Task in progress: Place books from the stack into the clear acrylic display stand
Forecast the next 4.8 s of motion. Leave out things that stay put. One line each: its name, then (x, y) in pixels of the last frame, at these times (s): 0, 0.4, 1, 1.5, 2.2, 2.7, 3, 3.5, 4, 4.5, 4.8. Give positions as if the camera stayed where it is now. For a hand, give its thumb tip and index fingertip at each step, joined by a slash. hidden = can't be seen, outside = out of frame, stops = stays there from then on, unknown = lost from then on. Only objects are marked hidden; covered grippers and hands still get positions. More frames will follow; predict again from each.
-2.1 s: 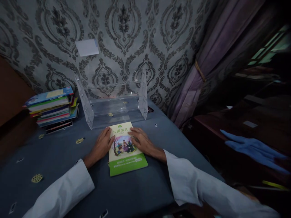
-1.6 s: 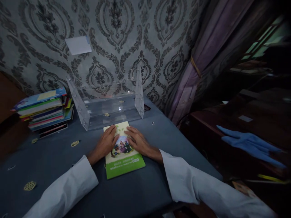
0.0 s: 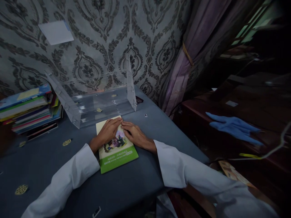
left hand: (117, 126)/(124, 121) (118, 129)/(125, 124) (119, 134)/(127, 129) (122, 143)/(130, 138) (120, 172)/(133, 159) (92, 197)/(106, 172) (91, 198)/(106, 172) (89, 196)/(104, 171) (102, 158)/(105, 147) (101, 130)/(102, 127) (107, 126)/(111, 122)
right hand: (123, 130)/(117, 128) (124, 132)/(118, 131) (127, 138)/(120, 136) (131, 149)/(123, 146) (140, 171)/(130, 165) (132, 178)/(119, 172) (103, 184)/(91, 174) (104, 134)/(100, 129) (118, 129)/(115, 121) (122, 129)/(118, 124) (122, 129)/(117, 124)

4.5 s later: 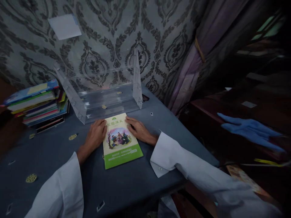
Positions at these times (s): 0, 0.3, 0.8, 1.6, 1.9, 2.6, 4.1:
left hand: (106, 126)/(107, 123) (112, 122)/(116, 118) (122, 119)/(129, 115) (123, 123)/(130, 119) (124, 130)/(131, 125) (130, 153)/(140, 147) (108, 150)/(112, 139)
right hand: (127, 126)/(123, 121) (127, 126)/(122, 121) (128, 126)/(122, 120) (130, 128)/(124, 124) (132, 135)/(125, 131) (142, 162)/(132, 154) (143, 163)/(134, 156)

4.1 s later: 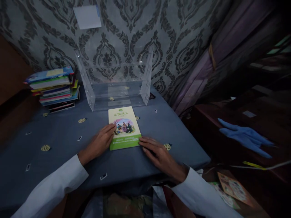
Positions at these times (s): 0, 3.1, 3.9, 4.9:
left hand: (114, 135)/(118, 127) (108, 104)/(114, 111) (123, 151)/(129, 133) (119, 152)/(126, 128)
right hand: (144, 149)/(137, 143) (124, 116)/(128, 121) (143, 132)/(135, 126) (138, 128)/(131, 125)

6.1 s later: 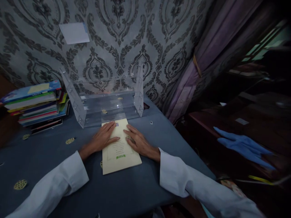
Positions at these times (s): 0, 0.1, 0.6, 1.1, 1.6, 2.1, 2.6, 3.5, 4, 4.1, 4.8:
left hand: (119, 138)/(116, 125) (121, 138)/(119, 124) (129, 134)/(130, 122) (131, 143)/(132, 127) (132, 153)/(134, 133) (133, 164)/(137, 140) (136, 188)/(140, 156) (111, 208)/(115, 176) (108, 174)/(110, 152) (107, 168)/(110, 147) (108, 138)/(109, 126)
right hand: (126, 139)/(122, 131) (126, 139)/(122, 130) (128, 136)/(123, 131) (133, 130)/(130, 121) (135, 134)/(128, 128) (137, 141)/(129, 136) (143, 153)/(134, 148) (143, 165)/(133, 160) (117, 162)/(105, 153) (116, 156)/(105, 148) (122, 129)/(117, 123)

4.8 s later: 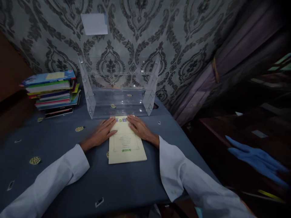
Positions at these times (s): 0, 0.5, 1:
left hand: (116, 131)/(117, 120) (116, 131)/(117, 121) (116, 138)/(120, 129)
right hand: (129, 125)/(125, 119) (132, 129)/(129, 121) (135, 140)/(129, 131)

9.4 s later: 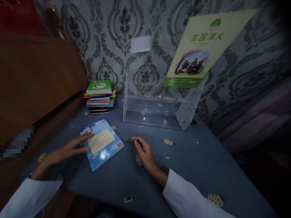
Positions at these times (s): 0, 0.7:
blue book with yellow label: (101, 142) (110, 152)
left hand: (88, 148)/(92, 134) (101, 136)/(100, 128)
right hand: (134, 140)/(129, 140) (136, 147)/(131, 142)

